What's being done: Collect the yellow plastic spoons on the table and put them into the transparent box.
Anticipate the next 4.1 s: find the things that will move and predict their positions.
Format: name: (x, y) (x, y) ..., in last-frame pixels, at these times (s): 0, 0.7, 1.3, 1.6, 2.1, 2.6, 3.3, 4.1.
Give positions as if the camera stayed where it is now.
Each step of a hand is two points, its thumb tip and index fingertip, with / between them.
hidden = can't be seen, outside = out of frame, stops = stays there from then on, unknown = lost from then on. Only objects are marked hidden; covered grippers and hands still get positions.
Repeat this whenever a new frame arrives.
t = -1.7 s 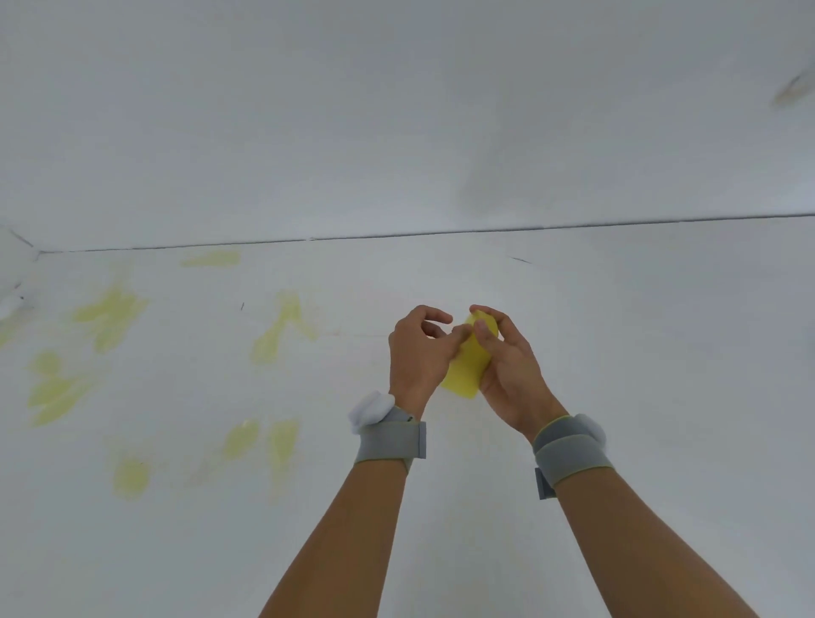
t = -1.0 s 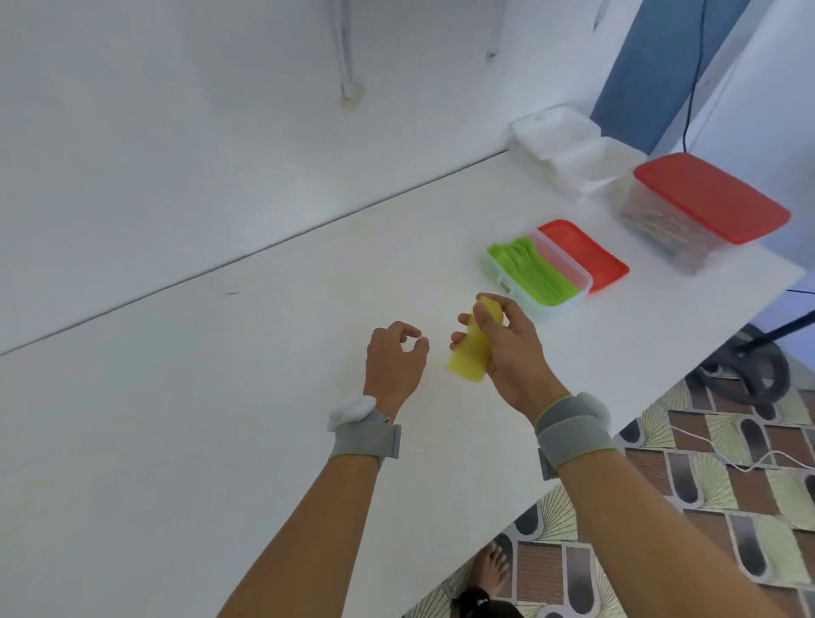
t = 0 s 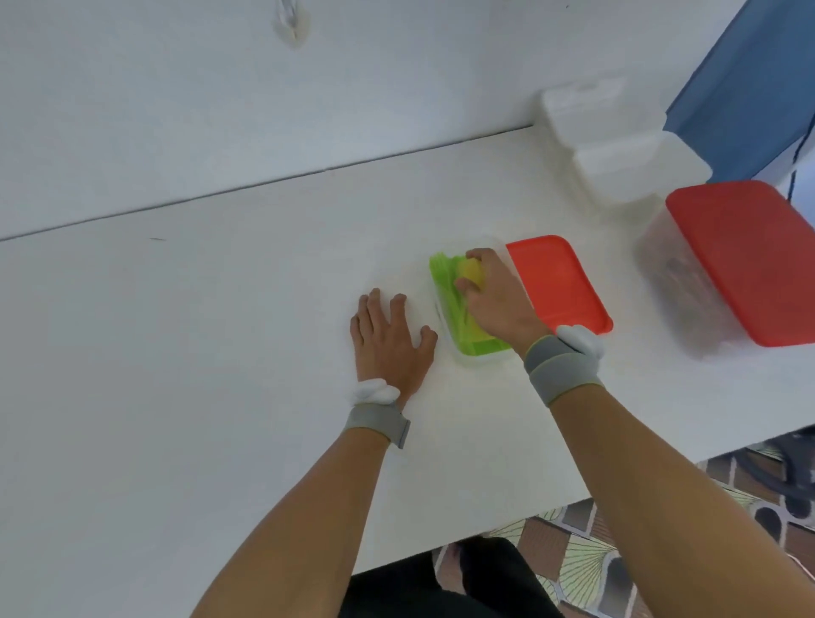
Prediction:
bunch of yellow plastic spoons: (470, 287) (477, 295) (477, 295) (481, 289) (478, 290) (476, 294) (502, 300) hidden
left hand: (423, 330)/(399, 304) (422, 328)/(400, 302) (423, 328)/(400, 303) (424, 329)/(400, 303) (424, 328)/(401, 303) (423, 328)/(400, 303) (394, 336)/(374, 310) outside
right hand: (461, 279)/(466, 255) (490, 294)/(486, 281) (489, 285)/(488, 276) (475, 287)/(486, 269) (475, 291)/(478, 279) (476, 291)/(475, 282) (431, 312)/(423, 302) (48, 510)/(34, 504)

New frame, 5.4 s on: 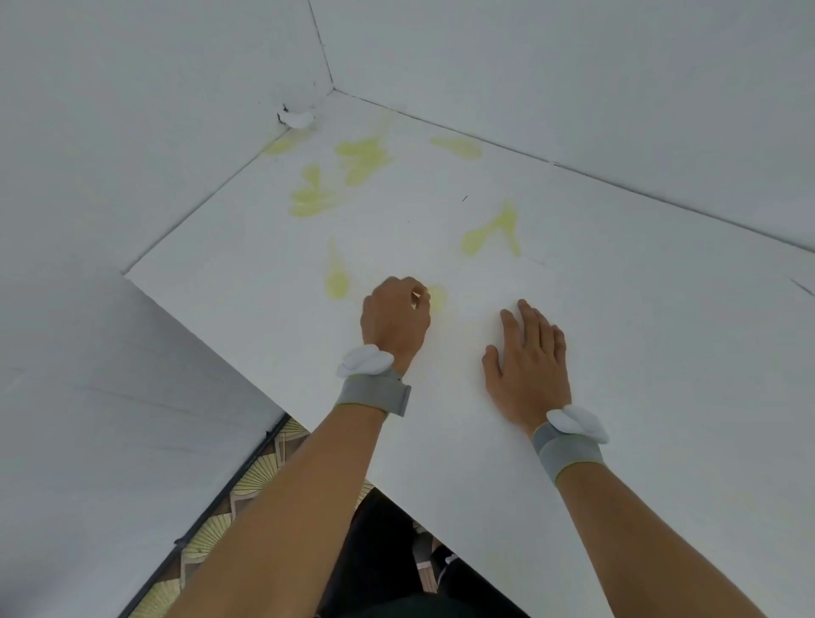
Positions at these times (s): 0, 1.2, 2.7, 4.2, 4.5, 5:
stack of yellow plastic spoons: hidden hidden (535, 265) (496, 281) (466, 295) (392, 297)
yellow plastic spoon: (418, 298) (490, 249) hidden hidden hidden hidden
yellow plastic spoon: (437, 303) (488, 257) hidden hidden hidden hidden
left hand: (420, 291)/(421, 293) (482, 234)/(479, 238) (539, 236)/(533, 239) (497, 243)/(504, 243) (409, 245)/(407, 237) (318, 281)/(318, 281)
right hand: (495, 350)/(509, 321) (524, 282)/(517, 275) (548, 235)/(524, 232) (510, 240)/(477, 239) (470, 263)/(449, 259) (394, 254)/(378, 257)

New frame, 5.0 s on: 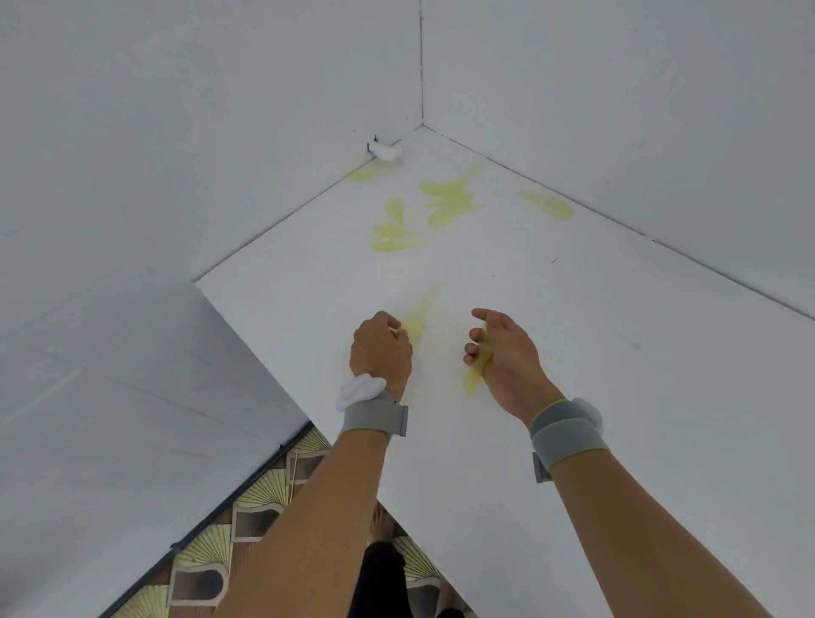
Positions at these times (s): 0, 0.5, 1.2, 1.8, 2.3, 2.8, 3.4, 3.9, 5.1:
stack of yellow plastic spoons: (479, 361) (441, 324) (408, 306) (446, 282) (451, 280) (442, 270) (440, 274) (444, 265) (464, 260)
yellow plastic spoon: (393, 245) (393, 245) (393, 245) (393, 245) (395, 230) (395, 242) (427, 265) (445, 263) hidden
yellow plastic spoon: (392, 231) (392, 231) (392, 231) (392, 231) (392, 231) (396, 243) (428, 266) (445, 265) hidden
yellow plastic spoon: (396, 210) (396, 210) (396, 210) (396, 210) (396, 210) (396, 210) (396, 210) (396, 210) (450, 179)
left hand: (398, 327)/(397, 326) (396, 284)/(398, 274) (404, 265)/(401, 255) (377, 241)/(369, 237) (374, 222)/(373, 219) (373, 223)/(384, 223) (436, 239)/(441, 235) (447, 239)/(448, 232) (455, 174)/(460, 176)
right hand: (489, 315)/(470, 315) (444, 288)/(425, 284) (422, 273)/(395, 269) (454, 256)/(433, 251) (461, 254)/(441, 248) (451, 245)/(431, 239) (449, 245)/(430, 242) (464, 238)/(442, 236) (484, 234)/(465, 229)

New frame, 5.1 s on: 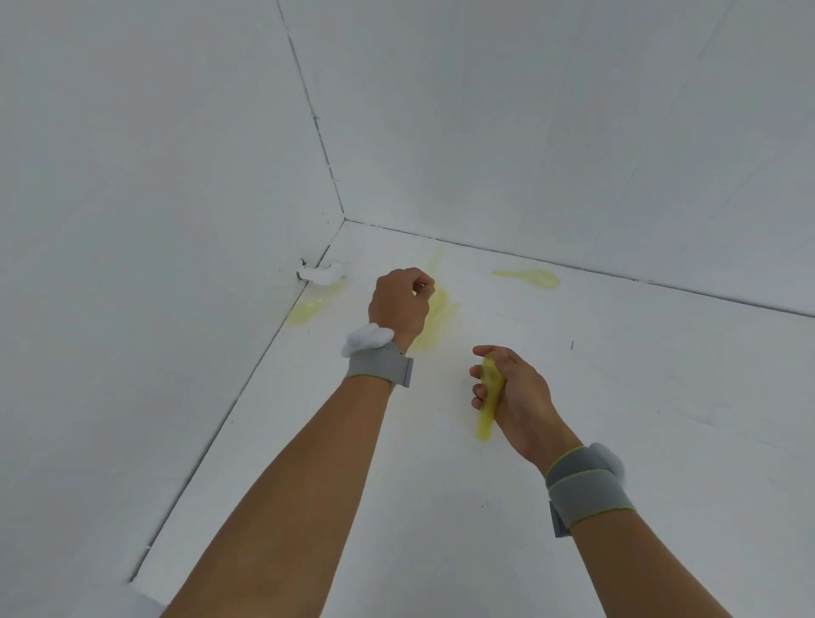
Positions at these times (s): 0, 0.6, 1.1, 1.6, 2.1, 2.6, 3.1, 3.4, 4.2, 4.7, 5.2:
stack of yellow plastic spoons: (489, 395) (492, 387) (494, 374) (491, 373) (498, 361) (503, 362) (492, 377) (495, 374) (488, 386) (507, 366) (570, 342)
yellow plastic spoon: (432, 331) (432, 331) (432, 331) (432, 331) (432, 331) (432, 331) (432, 331) (436, 331) (484, 376) hidden hidden
yellow plastic spoon: (437, 303) (438, 296) (470, 332) (491, 369) hidden hidden hidden hidden hidden hidden hidden
yellow plastic spoon: hidden hidden hidden (441, 301) (441, 296) (485, 322) (492, 374) hidden hidden hidden hidden
left hand: (425, 285)/(432, 285) (426, 285)/(431, 290) (467, 309)/(469, 313) (493, 330)/(482, 331) (436, 298)/(437, 285) (476, 300)/(479, 302) (489, 338)/(469, 337) (437, 345)/(414, 336) (469, 344)/(481, 344) (511, 325)/(509, 312) (539, 286)/(542, 270)
right hand: (498, 355)/(472, 355) (502, 349)/(476, 348) (506, 337)/(480, 336) (503, 337)/(476, 335) (507, 328)/(485, 323) (511, 327)/(492, 324) (506, 336)/(483, 335) (509, 334)/(487, 334) (490, 343)/(469, 346) (523, 320)/(496, 322) (596, 308)/(573, 304)

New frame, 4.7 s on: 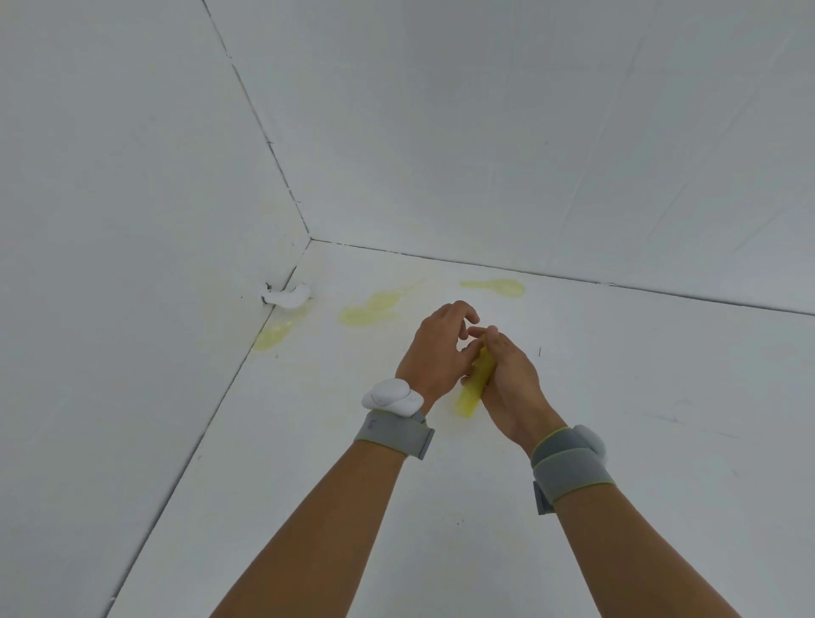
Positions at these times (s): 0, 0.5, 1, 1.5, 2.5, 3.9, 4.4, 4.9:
stack of yellow plastic spoons: (476, 380) (539, 351) (539, 371) (461, 385) (458, 361) (457, 364) (375, 415) (361, 403)
yellow plastic spoon: (498, 287) (511, 289) (534, 341) (461, 383) hidden hidden hidden hidden
yellow plastic spoon: (360, 316) (360, 316) (360, 316) (360, 316) (377, 321) (407, 335) (371, 403) (360, 393)
yellow plastic spoon: (388, 299) (388, 299) (388, 299) (388, 299) (388, 299) (409, 336) (376, 402) (367, 392)
left hand: (478, 338)/(475, 325) (507, 296)/(509, 280) (525, 336)/(534, 343) (461, 352)/(442, 348) (362, 309)/(363, 318) (390, 317)/(402, 315) (372, 370)/(371, 357) (350, 364)/(350, 353)
right hand: (489, 333)/(463, 336) (561, 315)/(539, 313) (559, 332)/(534, 327) (476, 339)/(452, 338) (472, 319)/(452, 321) (467, 322)/(446, 325) (376, 364)/(354, 372) (365, 357)/(349, 364)

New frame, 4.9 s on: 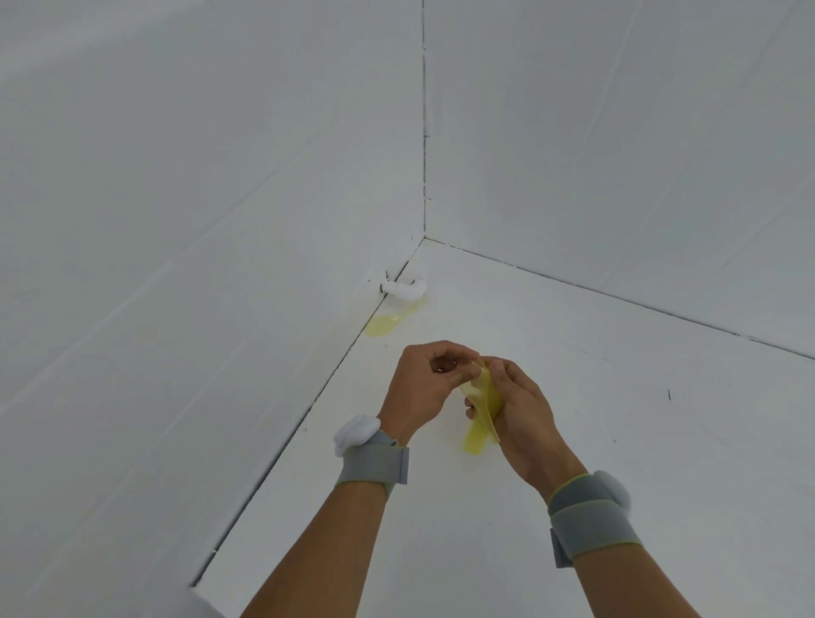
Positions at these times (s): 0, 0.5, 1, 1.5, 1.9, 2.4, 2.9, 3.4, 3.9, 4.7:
stack of yellow plastic spoons: (483, 410) (479, 404) (474, 386) (479, 386) (492, 392) (518, 407) (535, 431) (550, 440) (768, 545) hidden
yellow plastic spoon: (387, 324) (387, 324) (387, 324) (404, 314) (400, 329) (456, 371) (508, 418) (544, 435) hidden hidden
left hand: (477, 368)/(477, 357) (482, 357)/(475, 340) (476, 347)/(475, 346) (403, 318)/(401, 307) (393, 335)/(400, 339) (443, 346)/(457, 341) (530, 381)/(527, 369) (565, 386)/(547, 376) (737, 464)/(737, 454) unknown
right hand: (494, 364)/(473, 368) (491, 353)/(464, 355) (490, 341)/(466, 341) (494, 343)/(478, 342) (504, 348)/(486, 346) (525, 359)/(507, 358) (546, 384)/(522, 381) (576, 390)/(542, 381) outside/(780, 482) unknown

